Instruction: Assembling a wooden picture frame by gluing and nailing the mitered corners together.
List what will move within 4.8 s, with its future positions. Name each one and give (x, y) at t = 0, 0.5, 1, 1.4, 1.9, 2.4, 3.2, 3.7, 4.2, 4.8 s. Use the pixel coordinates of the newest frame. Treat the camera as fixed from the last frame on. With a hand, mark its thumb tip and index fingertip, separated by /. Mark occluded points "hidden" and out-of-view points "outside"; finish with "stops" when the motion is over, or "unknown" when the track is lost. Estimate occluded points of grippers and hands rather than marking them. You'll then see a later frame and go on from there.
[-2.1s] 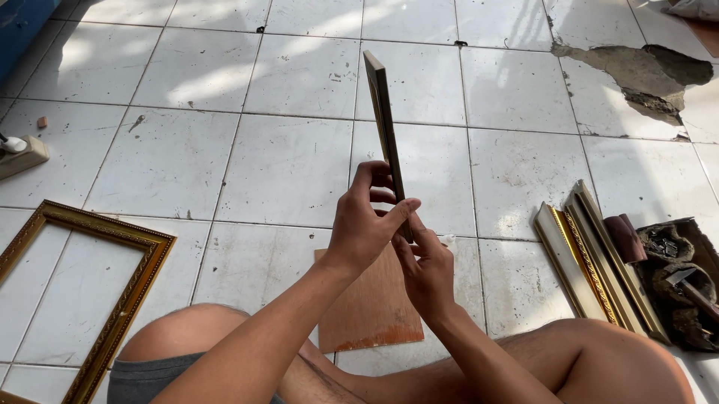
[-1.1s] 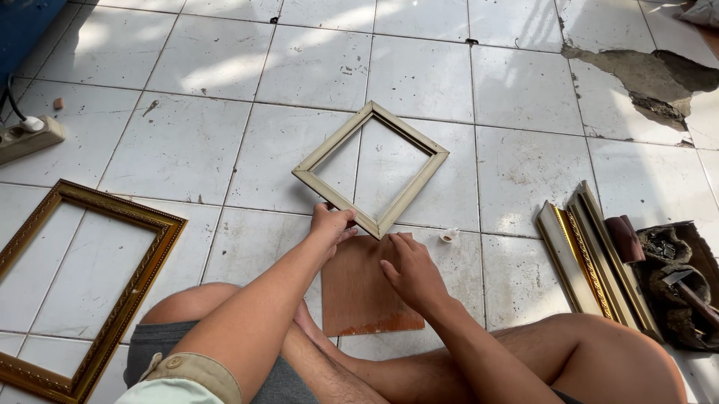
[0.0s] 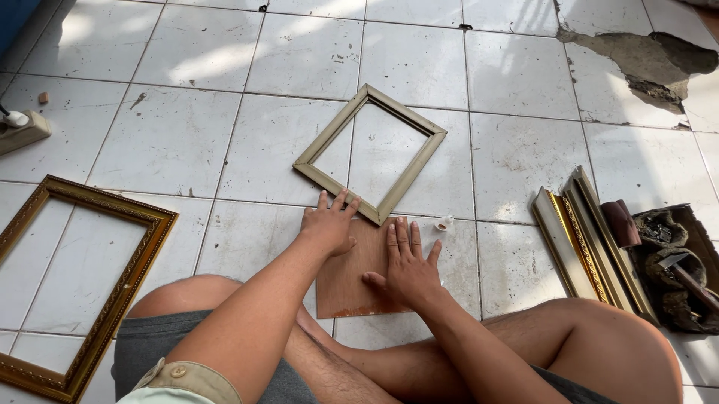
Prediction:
small hammer with wooden handle: (691, 281) (691, 281) (691, 281) (691, 281) (691, 281) outside (543, 258) (505, 249) stops
left hand: (354, 241)/(357, 199) (360, 242)/(365, 202) (356, 240)/(360, 197) (367, 242)/(363, 201) (366, 243)/(367, 214) (371, 243)/(371, 218) (376, 244)/(373, 217) (374, 245)/(371, 218) (361, 246)/(360, 216) (357, 246)/(358, 216)

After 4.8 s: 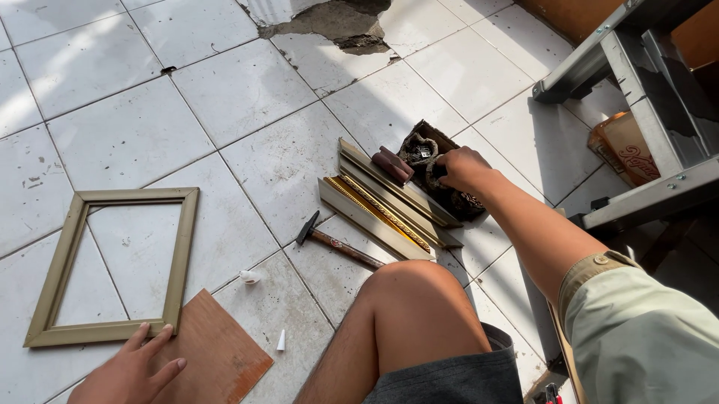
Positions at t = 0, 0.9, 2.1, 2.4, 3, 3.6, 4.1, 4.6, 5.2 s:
small beige wooden picture frame: (116, 265) (116, 265) (116, 265) (116, 265) (116, 265) (116, 265) (116, 265) (116, 265) (89, 284)
bunch of small dark nails: hidden hidden (436, 158) (350, 158) (282, 223) (269, 236) stops
single small nail: hidden hidden hidden hidden hidden hidden hidden (241, 226) (86, 316)
left hand: (182, 361)/(170, 326) (184, 359)/(172, 329) (181, 360)/(171, 329) (180, 361)/(170, 330) (182, 362)/(173, 329) (183, 361)/(174, 328) (182, 360)/(173, 329) (184, 356)/(173, 334) (115, 395)/(101, 383)
right hand: (443, 181)/(444, 172) (444, 181)/(439, 172) (438, 160)/(435, 154) (352, 157)/(350, 152) (284, 221)/(279, 215) (269, 226)/(266, 221) (261, 229)/(263, 225) (239, 219)/(246, 217) (95, 322)/(91, 305)

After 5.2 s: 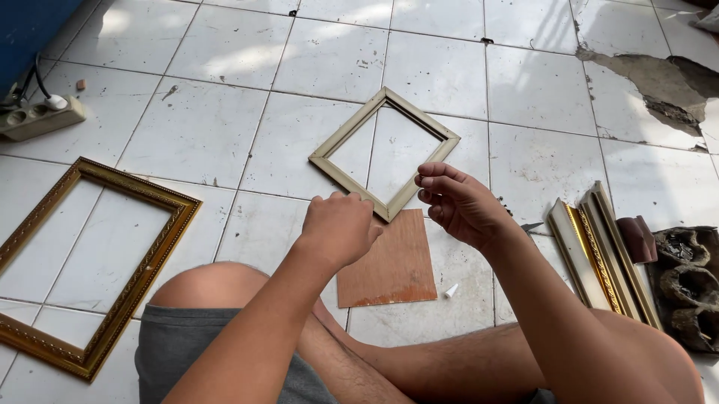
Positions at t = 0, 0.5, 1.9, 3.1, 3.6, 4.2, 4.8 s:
single small nail: (418, 174) (404, 196) (402, 217) (390, 207) (389, 209) (387, 211) (396, 208)
left hand: (374, 233)/(362, 218) (384, 252)/(382, 212) (384, 253)/(386, 221) stops
right hand: (425, 182)/(421, 170) (410, 203)/(404, 194) (413, 222)/(404, 217) (396, 211)/(387, 201) (395, 212)/(391, 185) (398, 208)/(397, 186) (400, 208)/(399, 201)

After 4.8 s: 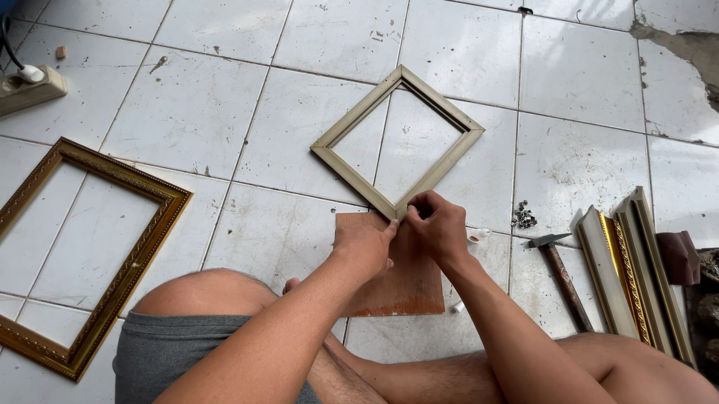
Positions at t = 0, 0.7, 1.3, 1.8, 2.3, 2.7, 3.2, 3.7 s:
small hammer with wooden handle: (563, 276) (563, 276) (563, 276) (563, 276) (563, 276) (563, 276) (563, 256) (442, 223)
right hand: (411, 210)/(410, 203) (406, 215)/(402, 202) (403, 214)/(399, 205) (402, 215)/(400, 205) (464, 191)/(463, 176) (564, 254)/(578, 237) (549, 257)/(564, 252) (444, 239)/(438, 202)

